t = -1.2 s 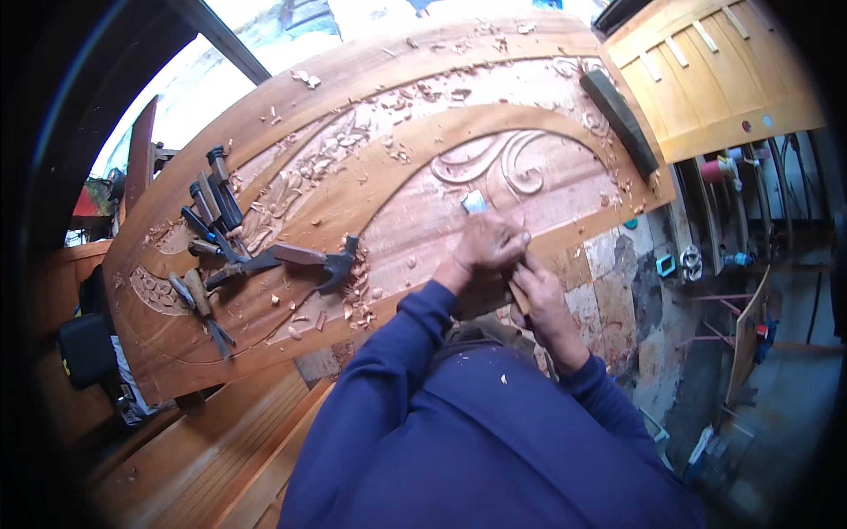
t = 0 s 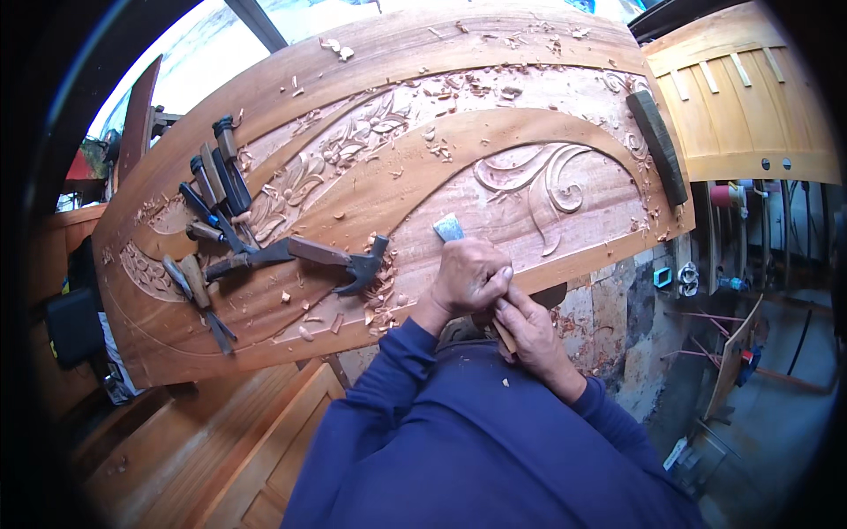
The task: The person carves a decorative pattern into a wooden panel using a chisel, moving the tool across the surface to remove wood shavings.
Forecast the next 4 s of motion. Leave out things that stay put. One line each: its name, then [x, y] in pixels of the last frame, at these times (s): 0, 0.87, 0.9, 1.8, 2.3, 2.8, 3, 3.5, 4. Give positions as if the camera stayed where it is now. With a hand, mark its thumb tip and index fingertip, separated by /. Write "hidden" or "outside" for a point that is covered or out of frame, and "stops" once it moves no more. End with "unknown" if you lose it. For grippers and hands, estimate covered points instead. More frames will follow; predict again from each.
wide flat chisel with wooden handle: [476, 282] [484, 274] [485, 280] [484, 239] [481, 254] [414, 350] [401, 347] [416, 344] [420, 335]
left hand: [507, 277]/[492, 281] [513, 257]/[492, 263] [515, 265]/[494, 270] [508, 214]/[494, 227] [523, 256]/[507, 254] [427, 314]/[412, 294] [407, 317]/[384, 293] [417, 316]/[379, 293] [426, 304]/[388, 289]
right hand: [499, 307]/[483, 291] [499, 291]/[487, 272] [504, 295]/[494, 272] [504, 258]/[494, 234] [515, 292]/[498, 271] [576, 239]/[580, 218] [622, 184]/[616, 172] [621, 185]/[612, 172] [622, 176]/[615, 164]

